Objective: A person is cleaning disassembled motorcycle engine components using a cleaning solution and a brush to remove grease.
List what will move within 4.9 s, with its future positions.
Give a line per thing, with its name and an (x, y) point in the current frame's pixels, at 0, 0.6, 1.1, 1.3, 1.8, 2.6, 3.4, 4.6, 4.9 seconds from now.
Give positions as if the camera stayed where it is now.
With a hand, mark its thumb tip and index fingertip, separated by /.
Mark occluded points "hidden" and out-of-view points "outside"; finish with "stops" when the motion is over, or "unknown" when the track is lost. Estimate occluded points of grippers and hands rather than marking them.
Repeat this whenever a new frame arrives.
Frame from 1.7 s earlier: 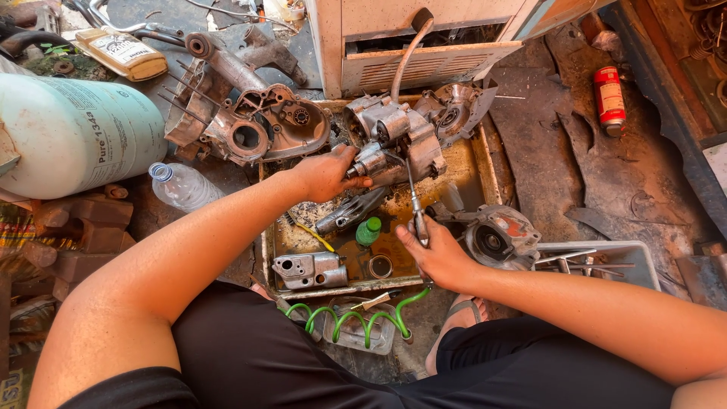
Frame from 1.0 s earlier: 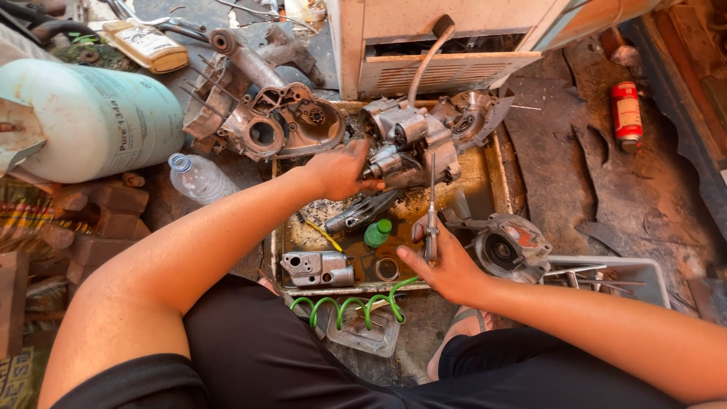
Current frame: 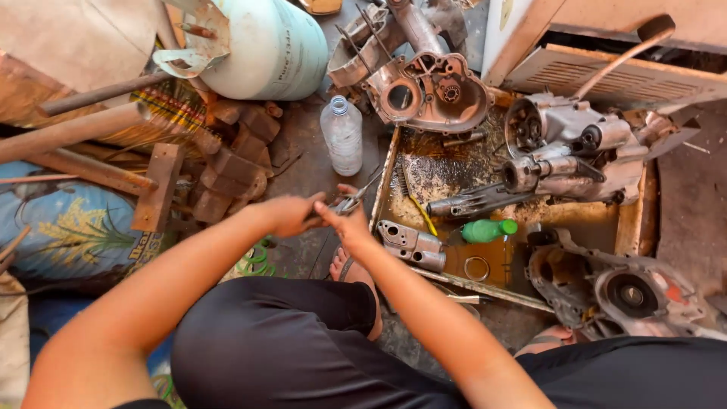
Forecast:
metal air blow gun with green coiled hose: (344, 206) (316, 207) hidden hidden hidden hidden hidden hidden hidden
green plastic bottle: (486, 231) (486, 231) (486, 231) (496, 221) (503, 224) (577, 235) (629, 218) (641, 259) (646, 264)
left hand: (322, 221)/(325, 200) (317, 223)/(308, 204) (418, 211)/(409, 201) (460, 203)/(449, 182) (501, 190)/(495, 151) (510, 203)/(516, 154) (529, 199)/(527, 143) (450, 219)/(438, 201) (457, 222)/(446, 208)
right hand: (318, 205)/(341, 189) (389, 238)/(394, 232) (485, 238)/(534, 239) (499, 225)/(531, 214) (511, 219)/(547, 217) (638, 198)/(680, 190) (723, 160)/outside (636, 251)/(636, 237) (628, 259)/(634, 252)

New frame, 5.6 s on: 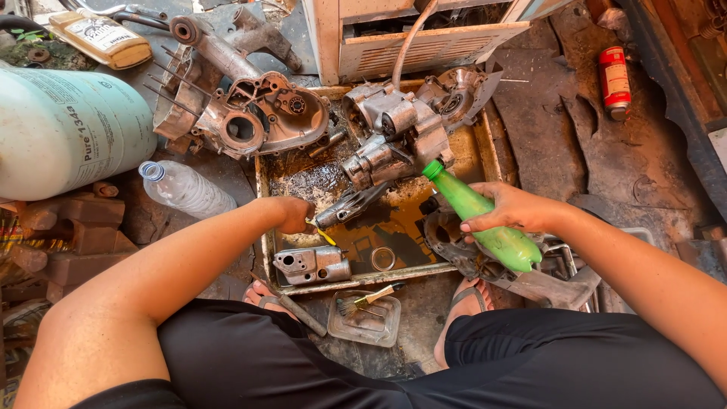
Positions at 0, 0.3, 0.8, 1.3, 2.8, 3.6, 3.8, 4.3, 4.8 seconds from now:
green plastic bottle: (484, 219) (488, 218) (487, 216) (489, 217) (488, 217) (487, 228) (481, 233) (500, 211) (519, 210)
left hand: (317, 233)/(308, 222) (317, 233)/(308, 221) (317, 232)/(309, 220) (346, 210)/(330, 178) (378, 174)/(360, 160) (377, 176)/(360, 159) (376, 176)/(359, 158) (363, 206)/(343, 169) (367, 201)/(343, 171)
right hand: (466, 228)/(456, 208) (463, 226)/(462, 210) (455, 220)/(468, 210) (467, 228)/(468, 216) (453, 222)/(459, 214) (449, 227)/(466, 213) (446, 243)/(462, 223) (459, 223)/(476, 202) (479, 223)/(498, 198)

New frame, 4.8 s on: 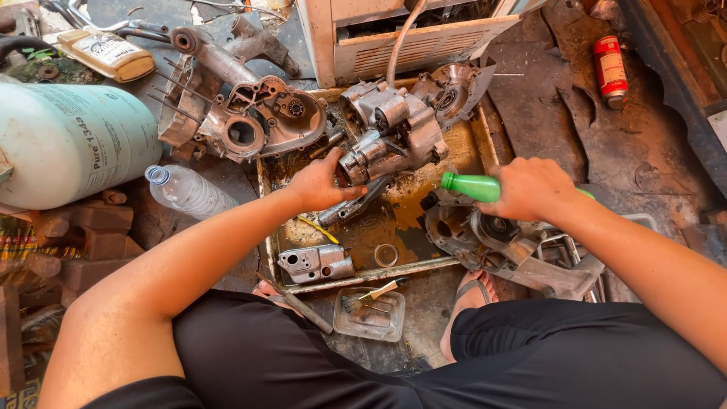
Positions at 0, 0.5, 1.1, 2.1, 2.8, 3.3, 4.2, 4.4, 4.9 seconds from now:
green plastic bottle: (515, 193) (531, 186) (538, 163) (549, 119) (546, 148) (563, 158) (488, 170) (472, 178) (430, 181)
silver engine crankcase half: (392, 132) (392, 132) (391, 130) (400, 136) (383, 145) (412, 163) (363, 148) (331, 163) (292, 180)
left hand: (366, 191)/(342, 165) (370, 184)/(344, 159) (367, 181)/(346, 143) (413, 119)/(396, 100) (385, 112)/(367, 107) (427, 144)/(409, 135) (303, 158)/(306, 159) (274, 183)/(272, 179) (230, 172)/(232, 177)
right hand: (476, 207)/(494, 183) (497, 200)/(513, 177) (494, 183)/(517, 160) (502, 139)/(527, 111) (510, 173)/(512, 136) (546, 172)/(534, 151) (474, 193)/(465, 164) (456, 200)/(441, 172) (395, 213)/(401, 174)

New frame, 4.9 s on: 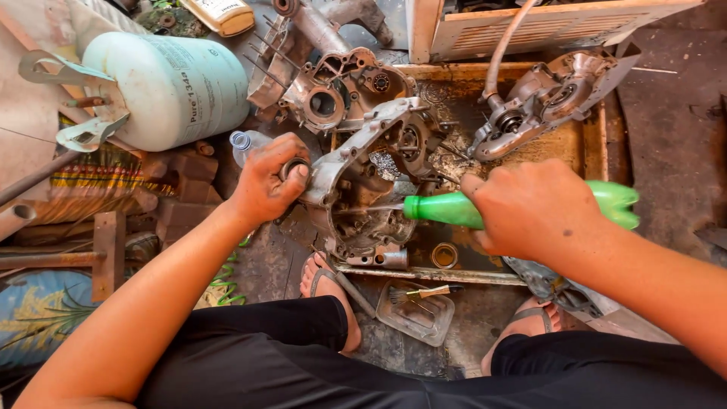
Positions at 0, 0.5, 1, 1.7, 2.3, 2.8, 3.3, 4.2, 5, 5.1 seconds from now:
green plastic bottle: (523, 208) (498, 155) (483, 158) (485, 159) (537, 202) (546, 214) (527, 167) (512, 146) (527, 142) (524, 146)
silver engine crankcase half: (366, 182) (374, 194) (380, 211) (400, 223) (473, 254) (496, 265) (462, 213) (418, 177) (432, 144) (431, 145)
left hand: (304, 165)/(306, 166) (314, 182)/(316, 184) (321, 188)/(312, 168) (364, 208)/(348, 190) (477, 281)/(453, 247) (510, 275)/(482, 238) (450, 184)/(437, 165) (387, 137)/(357, 136) (412, 128)/(389, 104) (412, 125)/(396, 97)
right hand: (471, 235)/(489, 191) (463, 175)/(469, 145) (446, 174)/(452, 148) (470, 172)/(479, 143) (526, 210)/(533, 187) (541, 230)/(540, 200) (517, 186)/(526, 152) (479, 143)/(503, 120) (498, 140)/(520, 124) (494, 145)/(516, 125)

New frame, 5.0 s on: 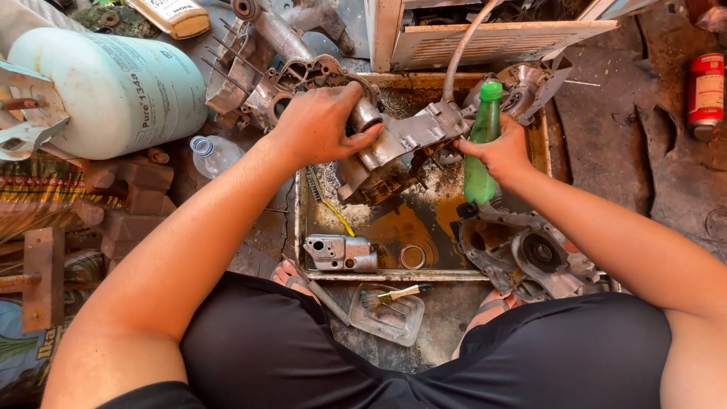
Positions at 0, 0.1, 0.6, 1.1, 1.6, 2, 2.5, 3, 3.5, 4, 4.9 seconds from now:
green plastic bottle: (483, 145) (481, 149) (490, 182) (519, 178) (500, 257) (474, 250) (471, 245) (455, 235) (469, 256) (454, 245) (457, 235)
silver engine crankcase half: (398, 148) (397, 149) (411, 183) (433, 183) (428, 194) (426, 194) (399, 167) (394, 149) (398, 146) (385, 148) (391, 141)
left hand: (380, 131)/(357, 108) (380, 129)/(363, 102) (406, 176)/(403, 153) (426, 173)/(430, 152) (427, 180)/(425, 159) (428, 180)/(424, 152) (390, 134)/(376, 113) (385, 97)/(371, 90) (388, 96)/(372, 87) (381, 103)/(369, 91) (392, 93)/(378, 78)
right hand: (457, 144)/(476, 129) (454, 149)/(472, 130) (465, 191)/(474, 168) (491, 182)/(500, 165) (469, 270)/(475, 241) (444, 247)/(457, 228) (437, 244)/(447, 221) (411, 218)/(427, 208) (436, 258)/(446, 215) (443, 255)/(423, 211) (439, 246)/(441, 195)

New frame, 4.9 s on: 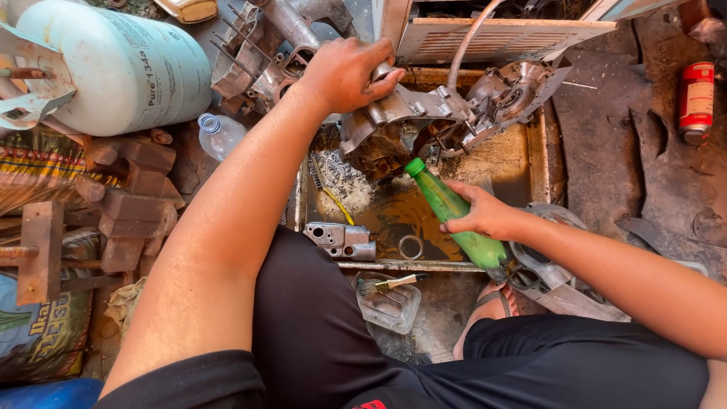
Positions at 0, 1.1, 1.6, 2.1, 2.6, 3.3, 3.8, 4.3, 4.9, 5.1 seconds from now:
green plastic bottle: (458, 218) (476, 193) (492, 203) (474, 193) (474, 193) (452, 221) (455, 293) (446, 299) stops
right hand: (440, 227)/(442, 181) (458, 207)/(457, 170) (468, 213)/(486, 198) (444, 204)/(453, 164) (440, 204)/(454, 166) (445, 243)/(439, 218) (459, 311)/(441, 290) (480, 258)/(451, 245) (399, 278)/(393, 259) (399, 265)/(395, 260)

